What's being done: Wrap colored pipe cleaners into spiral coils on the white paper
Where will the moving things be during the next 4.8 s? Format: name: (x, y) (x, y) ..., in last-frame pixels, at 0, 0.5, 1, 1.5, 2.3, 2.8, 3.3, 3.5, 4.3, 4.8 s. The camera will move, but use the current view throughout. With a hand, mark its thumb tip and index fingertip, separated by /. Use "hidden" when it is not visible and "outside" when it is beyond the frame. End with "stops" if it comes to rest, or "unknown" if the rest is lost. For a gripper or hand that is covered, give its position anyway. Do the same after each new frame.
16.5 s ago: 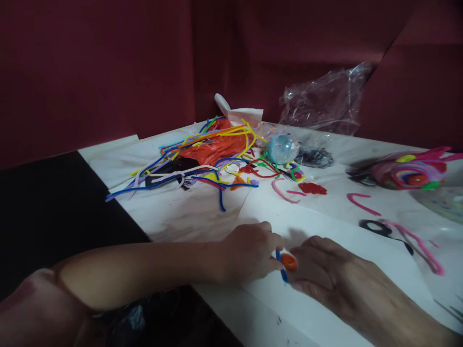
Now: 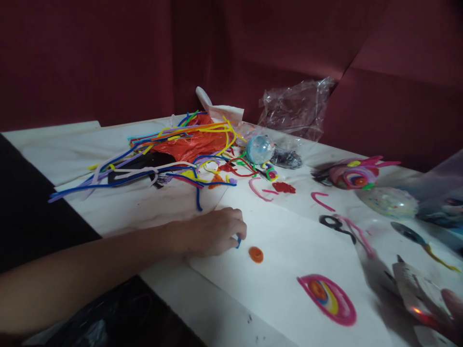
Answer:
short blue pipe cleaner: (238, 240) (240, 240) (239, 241) (239, 232) (243, 230) (246, 235) (247, 239) (250, 237) (251, 254) (250, 252)
left hand: (235, 241)/(243, 244) (235, 246)/(244, 238) (240, 256)/(243, 245) (235, 242)/(234, 237) (234, 233)/(237, 241) (244, 246)/(238, 248) (258, 254)/(245, 249) (263, 253)/(246, 247) (248, 257)/(253, 247) (251, 259)/(253, 251)

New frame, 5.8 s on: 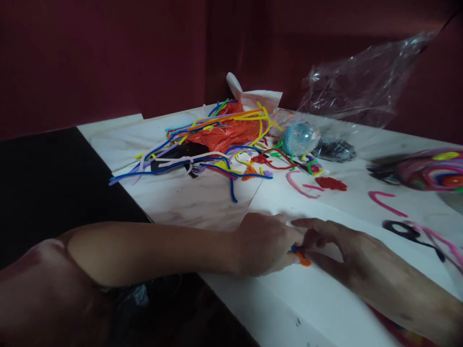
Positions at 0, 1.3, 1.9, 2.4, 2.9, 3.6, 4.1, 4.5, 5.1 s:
left hand: (302, 259)/(300, 251) (290, 246)/(285, 243) (286, 249)/(294, 249) (288, 257)/(288, 257) (290, 259)/(288, 258) (294, 269)/(299, 269) (301, 263)/(301, 265) (286, 249)/(290, 250) (297, 251)/(300, 249)
right hand: (311, 243)/(295, 234) (311, 250)/(301, 210) (311, 252)/(296, 214) (313, 251)/(298, 214) (315, 253)/(298, 213) unknown

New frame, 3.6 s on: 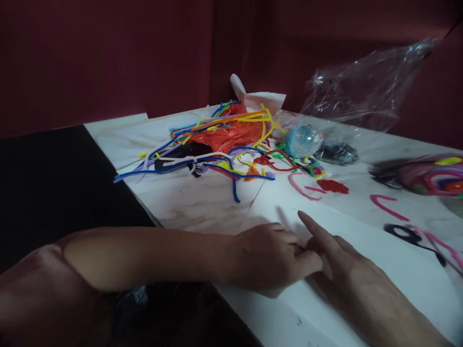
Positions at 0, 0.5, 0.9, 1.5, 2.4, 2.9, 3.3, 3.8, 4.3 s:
left hand: (297, 270)/(301, 269) (303, 263)/(303, 265) (288, 250)/(292, 250) (300, 251)/(302, 250) (298, 267)/(299, 269) (300, 275)/(303, 273) (299, 278)/(303, 273) (298, 280)/(300, 273) (298, 273)/(310, 264)

